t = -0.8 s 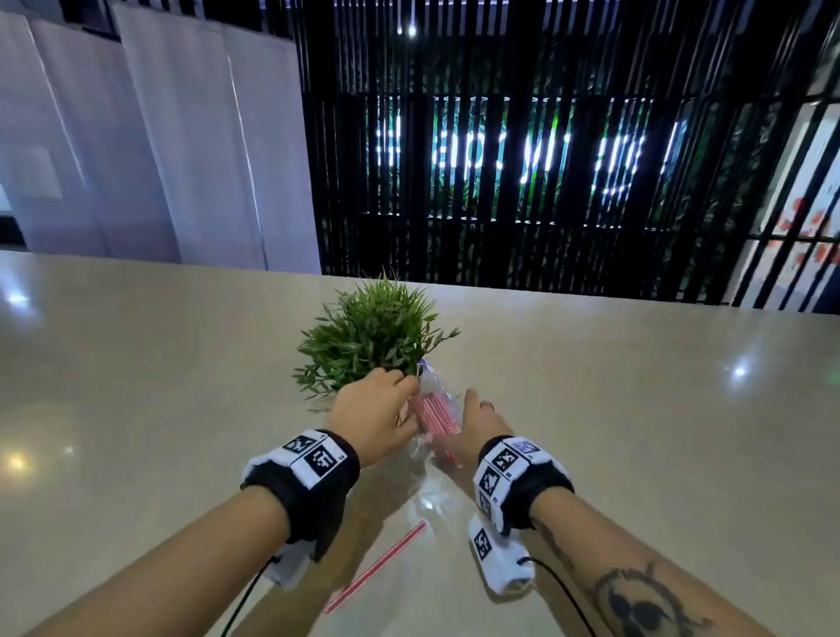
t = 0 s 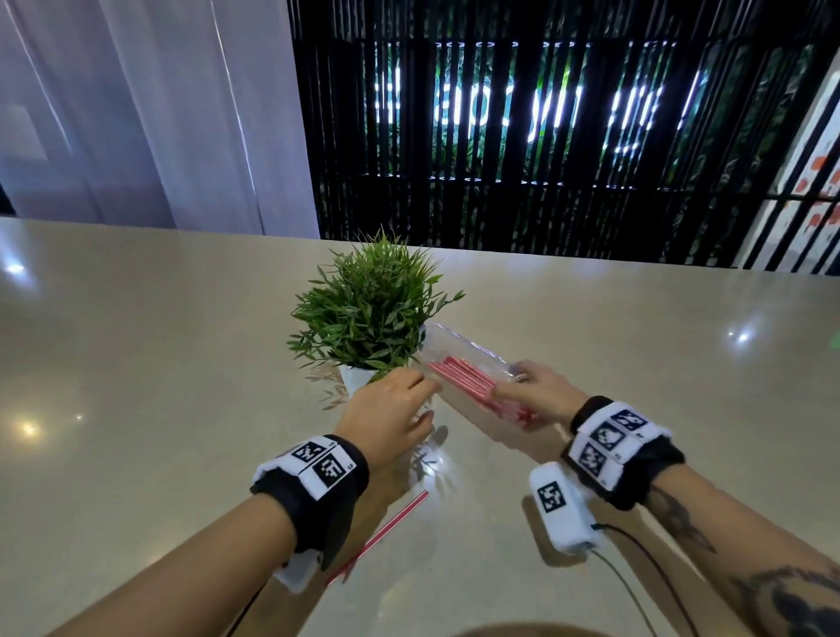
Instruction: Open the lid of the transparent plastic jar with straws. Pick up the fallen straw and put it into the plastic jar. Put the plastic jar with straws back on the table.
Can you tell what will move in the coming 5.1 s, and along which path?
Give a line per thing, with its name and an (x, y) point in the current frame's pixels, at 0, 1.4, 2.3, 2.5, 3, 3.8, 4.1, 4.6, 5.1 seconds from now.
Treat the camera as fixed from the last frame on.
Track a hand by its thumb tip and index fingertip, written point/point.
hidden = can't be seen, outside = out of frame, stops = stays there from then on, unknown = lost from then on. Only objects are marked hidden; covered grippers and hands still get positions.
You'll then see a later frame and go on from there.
transparent plastic jar with red straws: (475, 378) (357, 431) (319, 458) (362, 441) (408, 405) (434, 400) (458, 388) (526, 417) (562, 375)
single red straw: (381, 535) (381, 538) (445, 404) (491, 283) (495, 281) hidden hidden hidden hidden
left hand: (430, 422)/(436, 399) (352, 509)/(325, 410) (315, 545)/(277, 454) (371, 532)/(320, 445) (434, 504)/(361, 423) (476, 504)/(386, 418) (490, 482)/(412, 405) (535, 516)/(491, 381) (532, 389)/(537, 343)
right hand: (484, 394)/(498, 377) (431, 487)/(416, 469) (453, 400)/(426, 397) (479, 284)/(495, 277) (485, 275)/(513, 164) (563, 206)/(549, 206) (482, 369)/(513, 322) (484, 444)/(540, 364) (557, 386)/(584, 336)

